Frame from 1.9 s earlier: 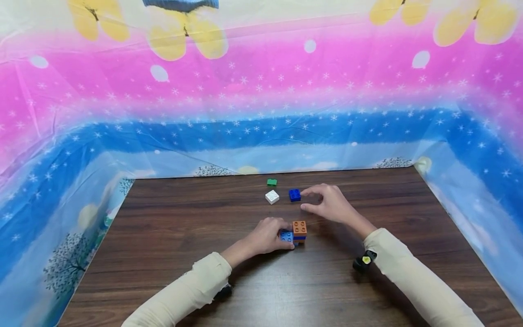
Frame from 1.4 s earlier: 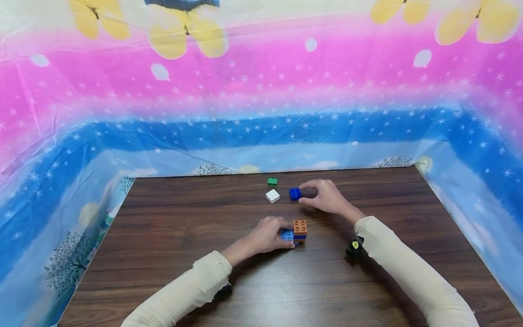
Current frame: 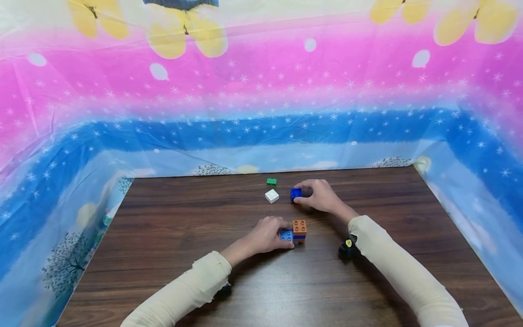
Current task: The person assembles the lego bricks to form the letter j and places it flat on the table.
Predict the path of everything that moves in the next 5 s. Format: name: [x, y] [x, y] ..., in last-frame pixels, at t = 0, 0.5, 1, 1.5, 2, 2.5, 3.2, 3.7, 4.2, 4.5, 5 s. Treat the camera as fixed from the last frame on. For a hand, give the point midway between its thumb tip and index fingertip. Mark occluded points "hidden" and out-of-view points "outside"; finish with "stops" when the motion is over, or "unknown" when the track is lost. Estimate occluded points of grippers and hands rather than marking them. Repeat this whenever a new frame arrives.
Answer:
dark blue square lego brick: [296, 193] [301, 196] [301, 200] [300, 210] [299, 219] [300, 221] stops
right hand: [288, 191] [292, 194] [292, 198] [292, 208] [290, 217] stops

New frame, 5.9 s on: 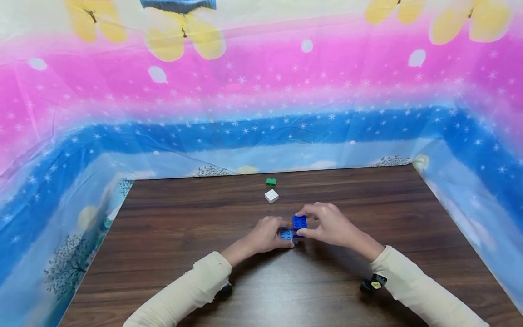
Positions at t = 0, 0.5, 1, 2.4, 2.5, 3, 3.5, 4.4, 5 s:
white square lego brick: [271, 195] [271, 195] [271, 195] [271, 195] [271, 195] [271, 196] [272, 195] [282, 186] [287, 185]
right hand: [290, 221] [290, 213] [295, 199] [271, 193] [270, 193] [265, 193] [265, 194] [274, 187] [278, 184]

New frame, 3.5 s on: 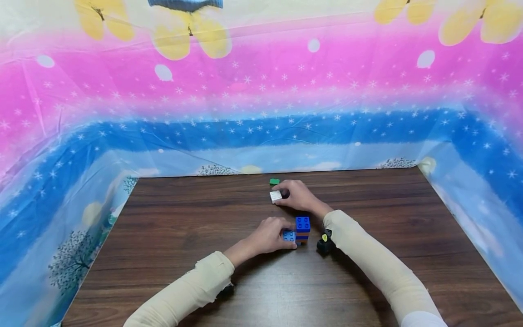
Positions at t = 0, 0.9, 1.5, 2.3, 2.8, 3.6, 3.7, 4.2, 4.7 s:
white square lego brick: [275, 195] [286, 187] [291, 186] [299, 199] [303, 210] [303, 220] stops
right hand: [268, 194] [278, 187] [282, 185] [289, 198] [293, 207] [294, 217] stops

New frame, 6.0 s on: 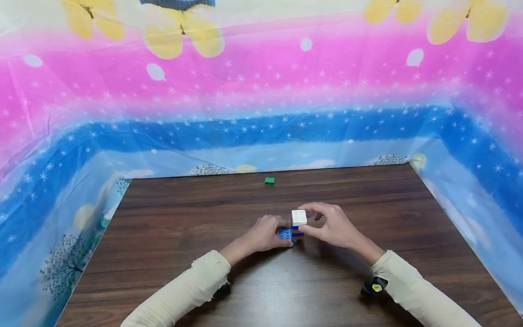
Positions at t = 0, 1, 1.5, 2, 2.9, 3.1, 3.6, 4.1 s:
dark blue square lego brick: [297, 228] [296, 226] [295, 212] [293, 203] stops
white square lego brick: [299, 217] [298, 215] [295, 202] [292, 194] stops
orange and blue lego assembly: [292, 233] [288, 234] [289, 230] [288, 226] stops
left hand: [286, 233] [271, 230] [269, 225] [269, 220] [267, 216] [267, 216] [267, 215] [272, 220]
right hand: [292, 216] [291, 214] [291, 201] [288, 195] [285, 195] [286, 196] [286, 195] [278, 181]

